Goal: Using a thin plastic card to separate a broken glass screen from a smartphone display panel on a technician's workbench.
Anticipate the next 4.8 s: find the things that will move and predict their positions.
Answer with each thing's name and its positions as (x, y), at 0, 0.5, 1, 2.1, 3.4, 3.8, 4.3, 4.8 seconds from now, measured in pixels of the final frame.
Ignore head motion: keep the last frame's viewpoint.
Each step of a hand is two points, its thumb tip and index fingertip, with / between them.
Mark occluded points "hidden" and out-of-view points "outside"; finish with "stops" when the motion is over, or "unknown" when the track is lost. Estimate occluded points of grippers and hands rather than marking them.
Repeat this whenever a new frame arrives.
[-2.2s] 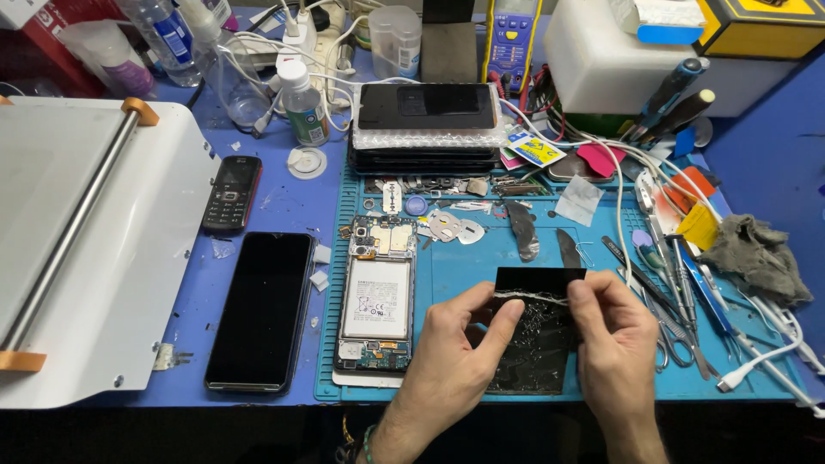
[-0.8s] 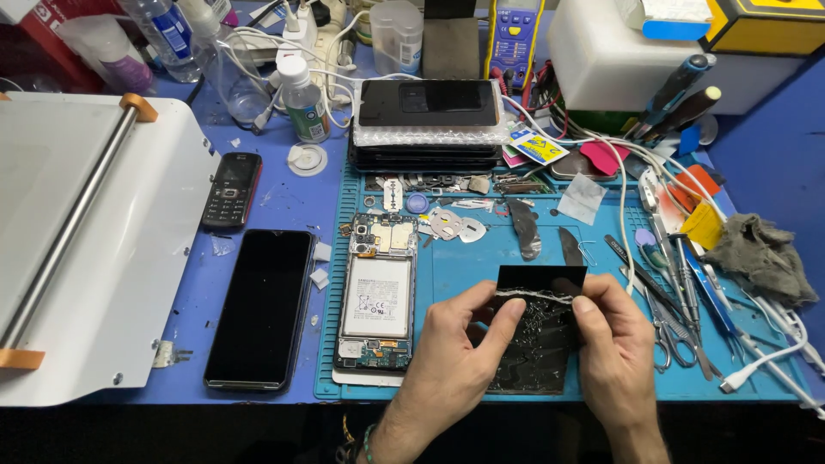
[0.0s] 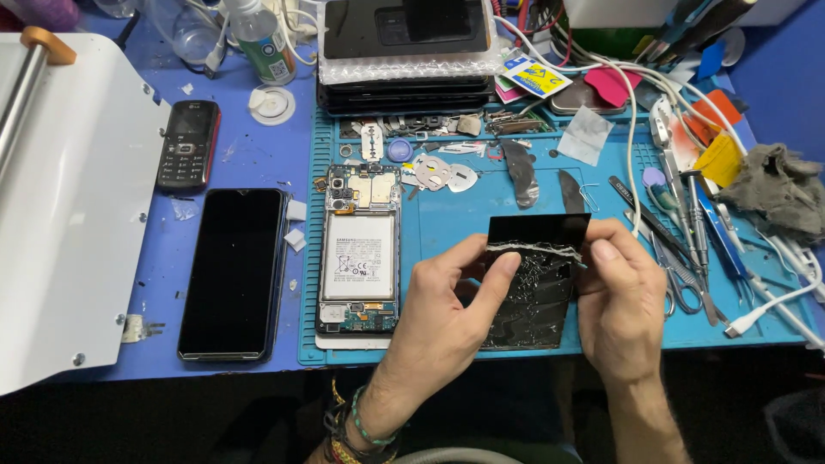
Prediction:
right hand: (598, 250)/(567, 236) (586, 261)/(560, 238) (573, 259)/(571, 239) (564, 259)/(549, 243) (558, 272)/(553, 243) (544, 255)/(547, 247) (540, 246)/(537, 234) (537, 244)/(529, 233)

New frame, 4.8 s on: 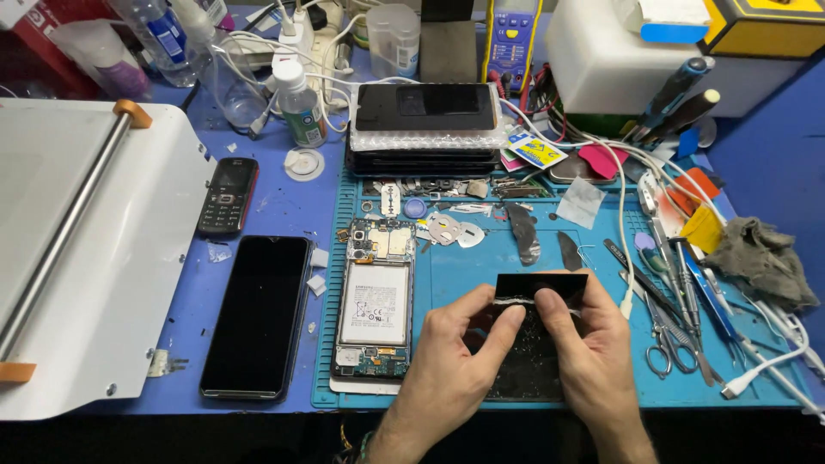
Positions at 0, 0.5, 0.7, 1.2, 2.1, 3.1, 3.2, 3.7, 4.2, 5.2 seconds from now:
left hand: (518, 318)/(516, 326) (521, 323)/(522, 325) (518, 322)/(519, 327) (519, 321)/(520, 330) (523, 324)/(521, 328) (516, 322)/(511, 328) (516, 324)/(512, 329) (515, 321)/(511, 327) (505, 312)/(498, 337) (532, 287)/(514, 293)
right hand: (541, 301)/(534, 290) (565, 300)/(534, 284) (542, 307)/(535, 293) (543, 304)/(538, 290) (544, 323)/(545, 286) (538, 309)/(542, 294) (541, 320)/(544, 294) (532, 315)/(535, 290) (530, 309)/(536, 292) (517, 323)/(524, 282)

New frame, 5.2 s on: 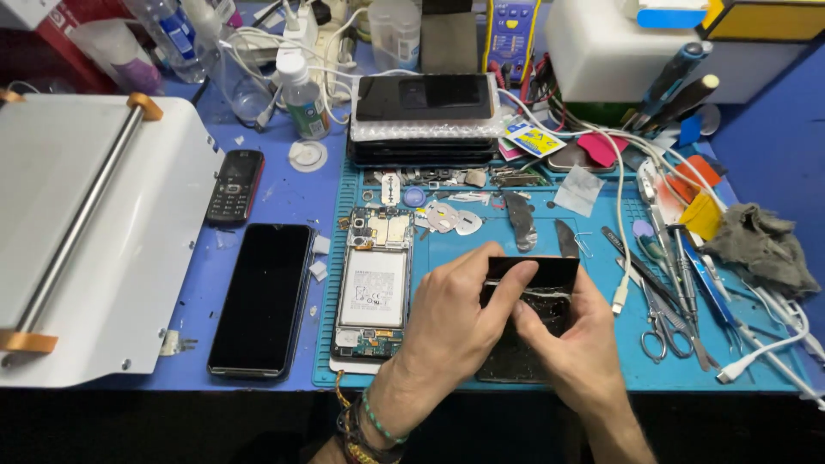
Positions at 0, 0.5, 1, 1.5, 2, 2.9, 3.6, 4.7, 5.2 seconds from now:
left hand: (526, 274)/(509, 280) (530, 283)/(507, 269) (511, 298)/(501, 297) (518, 295)/(507, 296) (519, 283)/(508, 294) (511, 300)/(515, 295) (524, 311)/(524, 297) (502, 302)/(505, 304) (497, 292)/(494, 299)

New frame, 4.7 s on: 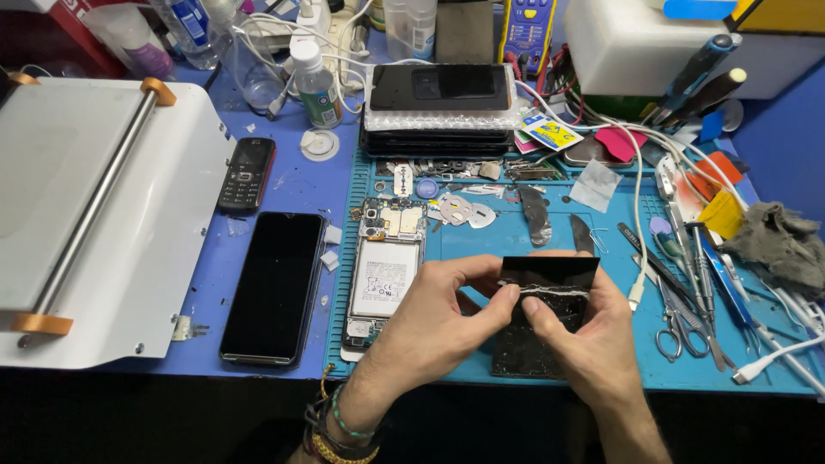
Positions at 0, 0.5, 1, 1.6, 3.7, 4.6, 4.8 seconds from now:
left hand: (515, 298)/(518, 299) (510, 287)/(506, 294) (522, 276)/(514, 284) (521, 286)/(517, 294) (521, 287)/(520, 285) (503, 259)/(499, 272) (514, 274)/(509, 277)
right hand: (529, 309)/(537, 268) (529, 310)/(539, 264) (535, 306)/(548, 266) (536, 311)/(547, 269) (707, 234)/(697, 196) (551, 295)/(561, 273) (545, 299)/(554, 284)

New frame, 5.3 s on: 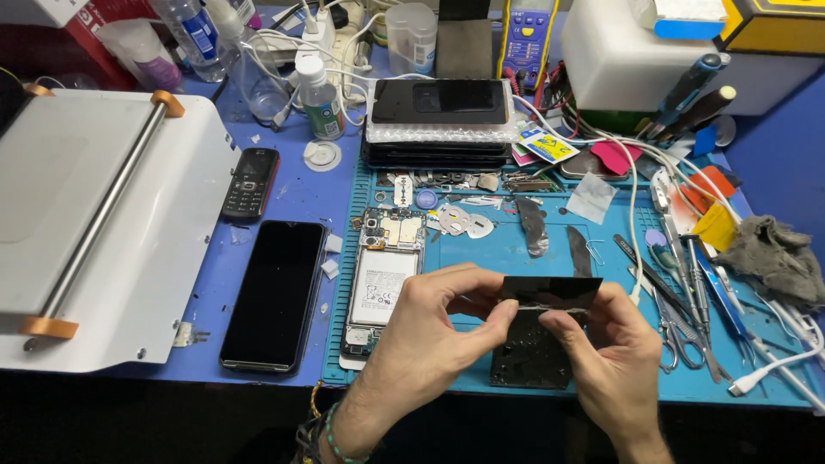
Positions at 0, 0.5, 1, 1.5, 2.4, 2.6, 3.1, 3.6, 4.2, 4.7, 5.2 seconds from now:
left hand: (510, 315)/(513, 299) (509, 302)/(510, 305) (509, 301)/(511, 300) (506, 284)/(509, 291) (502, 307)/(516, 293) (497, 275)/(503, 297) (513, 319)/(521, 307) (509, 313)/(515, 299) (507, 308)/(517, 282) (508, 304)/(512, 302) (509, 300)/(512, 305)

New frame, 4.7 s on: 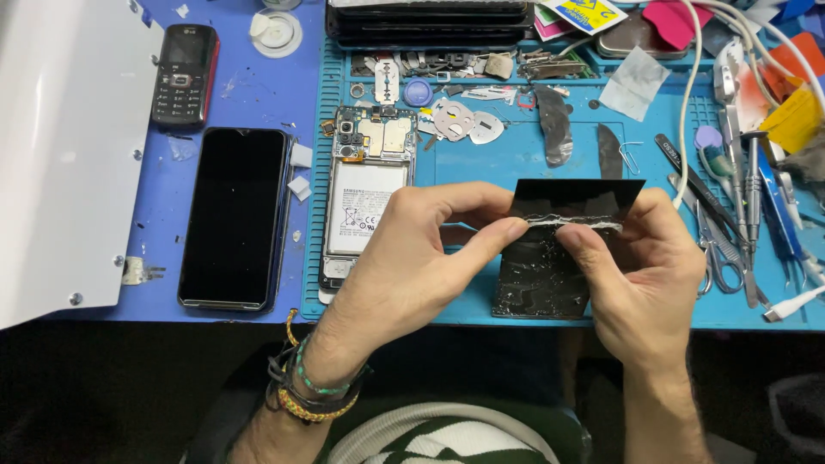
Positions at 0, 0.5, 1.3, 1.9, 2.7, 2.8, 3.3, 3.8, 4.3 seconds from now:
left hand: (515, 232)/(519, 228) (516, 227)/(519, 231) (534, 241)/(538, 212) (536, 238)/(543, 222) (539, 212)/(530, 230) (540, 217)/(526, 231) (549, 223)/(549, 216) (550, 266)/(555, 236) (548, 235)/(546, 226)

